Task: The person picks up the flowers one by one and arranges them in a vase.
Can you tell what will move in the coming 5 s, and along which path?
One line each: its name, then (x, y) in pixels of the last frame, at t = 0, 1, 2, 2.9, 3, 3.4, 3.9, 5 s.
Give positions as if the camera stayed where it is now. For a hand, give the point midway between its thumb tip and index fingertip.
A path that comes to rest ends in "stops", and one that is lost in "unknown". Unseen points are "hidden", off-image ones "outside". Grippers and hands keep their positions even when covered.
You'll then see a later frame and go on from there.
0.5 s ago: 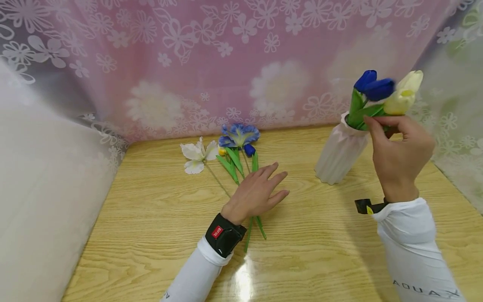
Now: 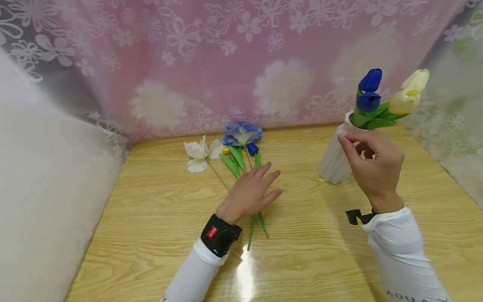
blue iris: (244, 143) (244, 143) (244, 143) (244, 143) (244, 143) (243, 144) (243, 145) (254, 123)
left hand: (283, 182) (252, 185) (232, 189) (220, 190) (219, 190) (219, 189) (218, 190) (227, 187)
right hand: (346, 137) (287, 169) (262, 182) (251, 160) (250, 158) (250, 158) (251, 160) (261, 145)

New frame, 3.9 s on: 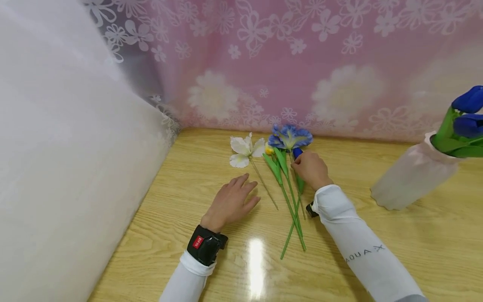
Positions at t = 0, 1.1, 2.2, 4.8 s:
blue iris: (291, 148) (309, 127) (415, 97) outside
left hand: (261, 191) (272, 189) (309, 187) unknown
right hand: (296, 165) (313, 151) (407, 133) outside

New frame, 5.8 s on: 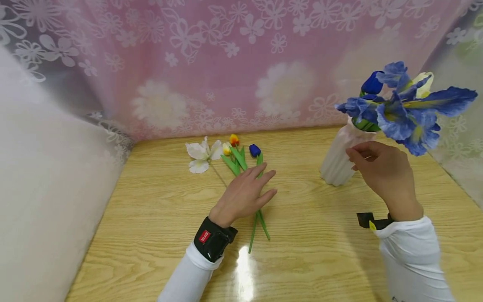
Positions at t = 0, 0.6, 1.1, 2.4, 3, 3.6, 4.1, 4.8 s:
blue tulip: (260, 162) (260, 162) (260, 162) (260, 162) (255, 180) (270, 154) (282, 141) (332, 115)
left hand: (278, 181) (262, 184) (247, 188) (229, 193) (228, 195) (232, 192) (241, 187) (256, 183)
right hand: (351, 151) (321, 162) (287, 179) (262, 199) (262, 190) (275, 169) (286, 159) (323, 149)

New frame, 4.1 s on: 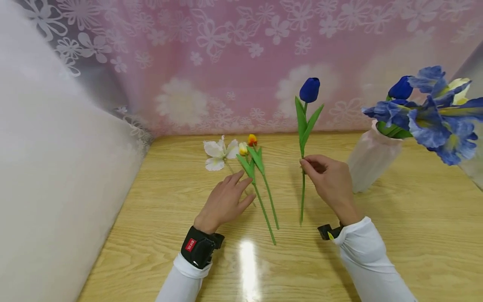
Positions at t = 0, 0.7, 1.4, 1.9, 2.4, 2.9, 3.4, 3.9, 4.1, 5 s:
blue tulip: (303, 143) (357, 119) (433, 100) (477, 89) outside outside outside outside outside outside
left hand: (257, 187) (272, 184) (279, 185) (279, 187) (278, 188) (277, 189) (279, 188) (286, 186) stops
right hand: (305, 161) (344, 152) (403, 135) (439, 108) (464, 87) outside (456, 90) (437, 105) (435, 109) (410, 132)

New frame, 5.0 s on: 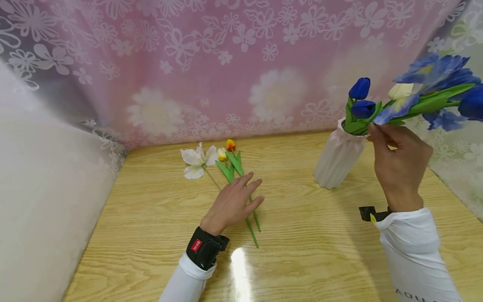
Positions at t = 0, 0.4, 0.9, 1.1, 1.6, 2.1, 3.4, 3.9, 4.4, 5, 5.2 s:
blue tulip: (426, 104) (382, 121) stops
orange-yellow tulip: (238, 166) (238, 166) (238, 166) (238, 166) (238, 166) (238, 166) (240, 180) (246, 162) (268, 125) (324, 92) (342, 85)
left hand: (265, 189) (260, 190) (244, 192) (238, 194) (223, 198) (213, 200) (217, 201) (222, 196) (232, 189) (246, 185) (249, 186)
right hand: (371, 128) (343, 158) (299, 175) (285, 179) (260, 183) (249, 186) (250, 192) (253, 176) (273, 148) (324, 118) (337, 113)

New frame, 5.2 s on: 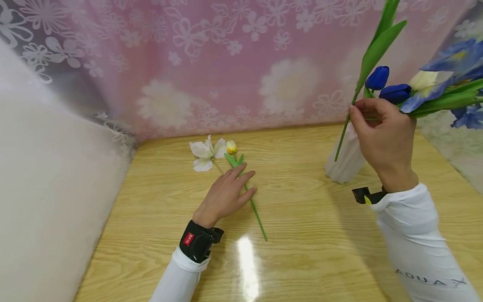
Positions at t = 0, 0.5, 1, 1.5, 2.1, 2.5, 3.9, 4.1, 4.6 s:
orange-yellow tulip: (362, 77) (407, 54) (415, 44) (419, 42) (402, 48) (393, 67) (382, 85) stops
left hand: (258, 181) (260, 182) (259, 183) (259, 183) (259, 183) (258, 184) (237, 187) (233, 188) (226, 190)
right hand: (354, 107) (389, 83) (402, 66) (405, 60) (387, 74) (391, 79) (282, 152) (269, 162) (252, 180)

